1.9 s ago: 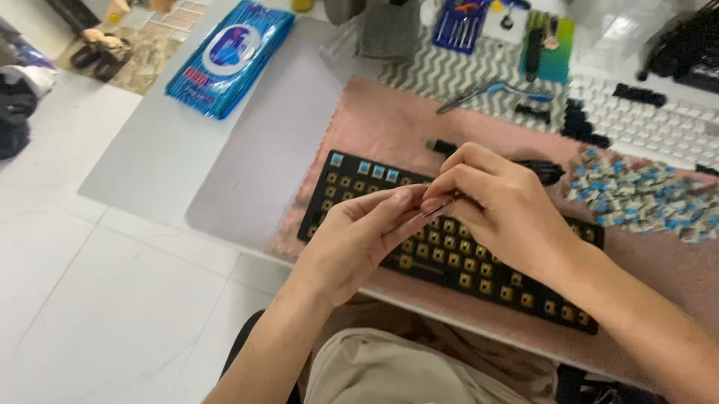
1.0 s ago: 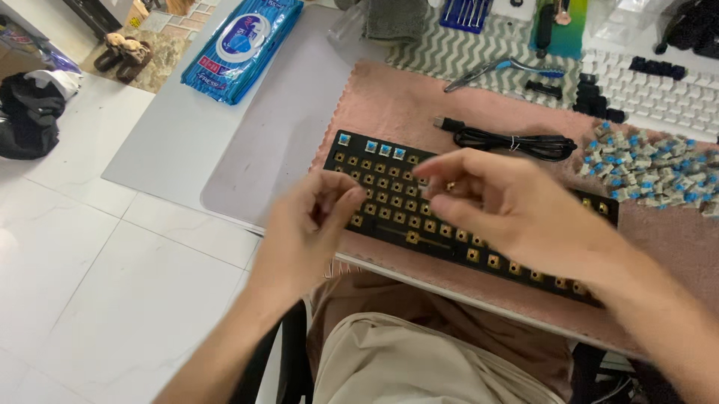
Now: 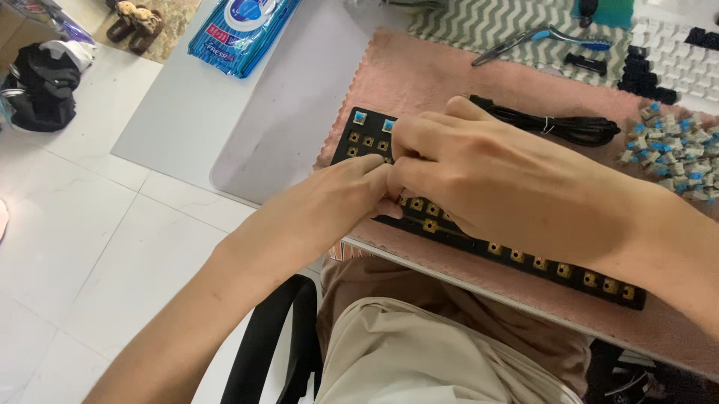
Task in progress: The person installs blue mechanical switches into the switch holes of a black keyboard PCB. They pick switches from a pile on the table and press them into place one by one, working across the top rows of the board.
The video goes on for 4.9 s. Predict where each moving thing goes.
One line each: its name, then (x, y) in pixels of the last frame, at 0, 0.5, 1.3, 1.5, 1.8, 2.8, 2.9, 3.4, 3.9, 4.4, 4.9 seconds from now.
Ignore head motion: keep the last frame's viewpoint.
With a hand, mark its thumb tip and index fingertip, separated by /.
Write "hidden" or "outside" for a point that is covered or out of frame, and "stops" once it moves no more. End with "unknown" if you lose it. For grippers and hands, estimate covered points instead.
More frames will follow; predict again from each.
left hand: (387, 207)/(396, 206) (400, 220)/(396, 219) (402, 227)/(400, 228) (389, 222)/(398, 227) (379, 220)/(383, 236) (379, 222)/(396, 228) (381, 223)/(388, 234) (388, 227)/(393, 234) (407, 229)/(385, 238) (393, 213)/(395, 218) (315, 195)/(319, 169)
right hand: (446, 171)/(405, 204) (453, 186)/(429, 212) (417, 205)/(406, 187) (420, 205)/(408, 194) (425, 207)/(417, 197) (428, 212)/(415, 205) (427, 213)/(409, 202) (414, 221)/(394, 216) (410, 214)/(399, 206) (416, 217)/(396, 205) (415, 206)/(389, 189)

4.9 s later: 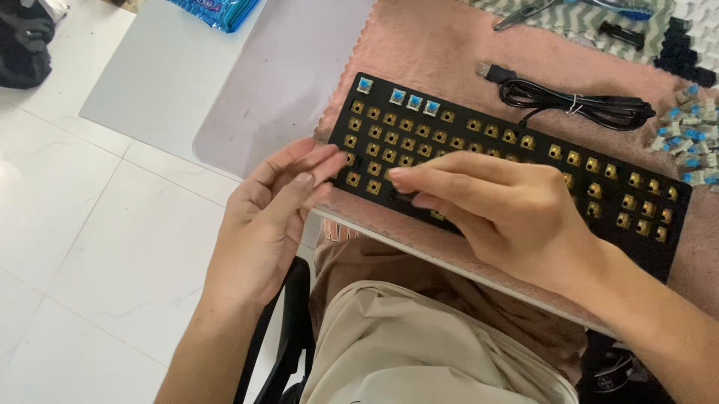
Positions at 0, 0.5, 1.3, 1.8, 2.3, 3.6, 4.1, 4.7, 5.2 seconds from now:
small metal screwdriver: hidden (429, 194) (438, 188) (505, 227) (521, 220) (508, 214) (499, 214) (475, 216) (472, 210)
left hand: (309, 176)/(315, 146) (298, 165)/(321, 171) (363, 208)/(366, 202) (429, 252)/(429, 251) (471, 240)/(461, 217) (471, 232)/(464, 222) (466, 232)/(461, 220) (418, 223)/(414, 209) (387, 217)/(384, 213)
right hand: (423, 195)/(396, 176) (406, 207)/(416, 191) (415, 199)/(422, 194) (464, 247)/(462, 226) (479, 228)/(489, 216) (474, 223)/(484, 213) (467, 221)/(474, 214) (484, 217)/(470, 184) (493, 209)/(473, 172)

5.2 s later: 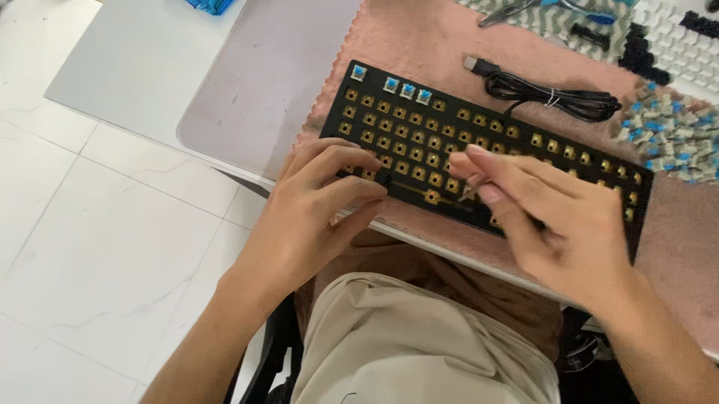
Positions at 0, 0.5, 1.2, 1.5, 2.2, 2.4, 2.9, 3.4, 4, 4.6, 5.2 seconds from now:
small metal screwdriver: (470, 189) (586, 201) outside (699, 250) (689, 239) (686, 236) (678, 227) stops
blue mechanical switch: hidden hidden hidden hidden (613, 143) (630, 127) (462, 100) (432, 92) (432, 93) (432, 93) (432, 104)
left hand: (383, 200)/(382, 195) (379, 198)/(380, 194) (368, 172)/(369, 158) (422, 81)/(427, 71) (407, 35)/(408, 37) (368, 47)/(372, 40) (396, 89)/(400, 83) (379, 105)/(399, 74) (381, 105)/(398, 74) (379, 103)/(397, 75) (376, 112)/(396, 75)
right hand: (487, 189)/(469, 153) (468, 194)/(452, 175) (690, 227)/outside (701, 267)/(708, 252) (615, 154)/(615, 141) (636, 147)/(631, 119) (465, 109)/(460, 104) (436, 103)/(434, 90) (433, 100)/(431, 91) (438, 95)/(429, 86) (440, 114)/(439, 106)

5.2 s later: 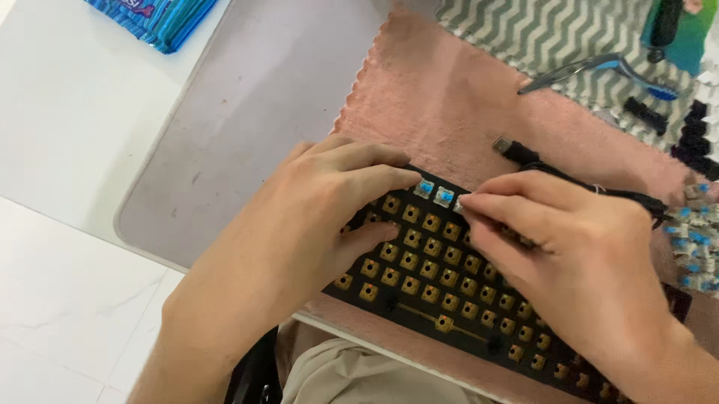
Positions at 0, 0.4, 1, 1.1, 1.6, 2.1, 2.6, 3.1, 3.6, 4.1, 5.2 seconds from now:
blue mechanical switch: hidden hidden hidden hidden hidden outside (568, 229) (486, 209) stops
left hand: (393, 228)/(424, 181) (397, 226)/(424, 181) (413, 224)/(440, 171) (434, 222)/(454, 172) (459, 206)/(459, 196) (465, 212)/(463, 199) (488, 218)/(476, 201) (485, 231)/(485, 196) (488, 228)/(491, 194) (513, 237)/(514, 209) (497, 224)/(497, 214)
right hand: (471, 221)/(470, 207) (472, 217)/(466, 207) (618, 216)/(611, 206) (703, 238)/(697, 211) (706, 274)/(711, 255) outside (588, 247)/(579, 214) (516, 256)/(483, 221) (519, 250)/(500, 244) outside outside

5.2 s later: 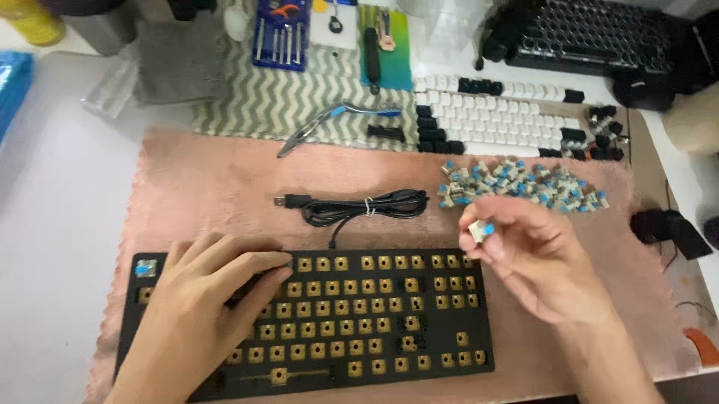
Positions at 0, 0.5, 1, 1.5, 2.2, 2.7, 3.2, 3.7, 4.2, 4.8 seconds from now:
blue mechanical switch: (481, 230) (408, 241) (294, 267) (286, 269) (303, 263) stops
blue mechanical switch: hidden hidden hidden hidden hidden (477, 233) (475, 235) (474, 257) (352, 261) (313, 265)
left hand: (282, 274)/(287, 264) (282, 277)/(274, 266) (274, 276)/(264, 264) (266, 277)/(260, 254) (261, 282)/(256, 258) (299, 276)/(297, 256) (305, 269)/(308, 260) (305, 272)/(304, 262) (280, 277)/(295, 249) (258, 278)/(283, 227)
right hand: (488, 247)/(479, 212) (428, 246)/(408, 226) (317, 276)/(298, 275) (303, 274)/(289, 270) (320, 271)/(317, 263) (492, 227)/(493, 221) (486, 245)/(476, 228) (475, 276)/(476, 251) (356, 269)/(346, 251) (321, 275)/(312, 268)

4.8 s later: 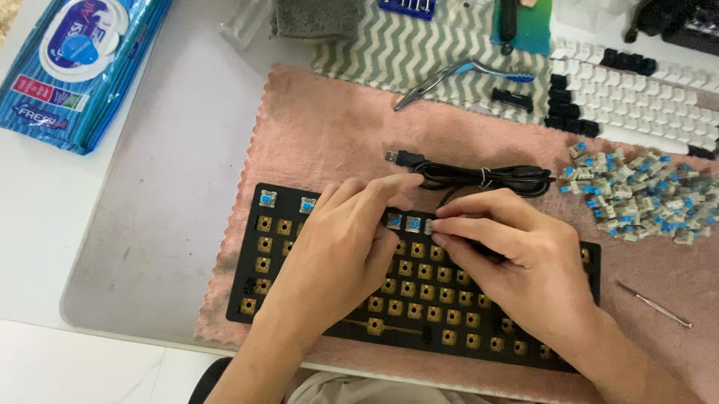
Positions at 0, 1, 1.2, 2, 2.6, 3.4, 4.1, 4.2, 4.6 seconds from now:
blue mechanical switch: hidden hidden hidden hidden (633, 207) (528, 231) (458, 230) (453, 229) (450, 232)
left hand: (378, 228)/(415, 182) (402, 226)/(426, 209) (432, 243)/(447, 214) (431, 243)/(443, 218) (434, 247)/(448, 226) (433, 245)/(446, 223) (433, 243)/(442, 217) stops
right hand: (440, 238)/(433, 229) (448, 238)/(438, 218) (540, 233)/(535, 220) (598, 219)/(606, 212) (634, 217)/(632, 206) (541, 246)/(528, 230) (472, 231)/(468, 229) (464, 236)/(460, 226) (460, 241)/(455, 229)

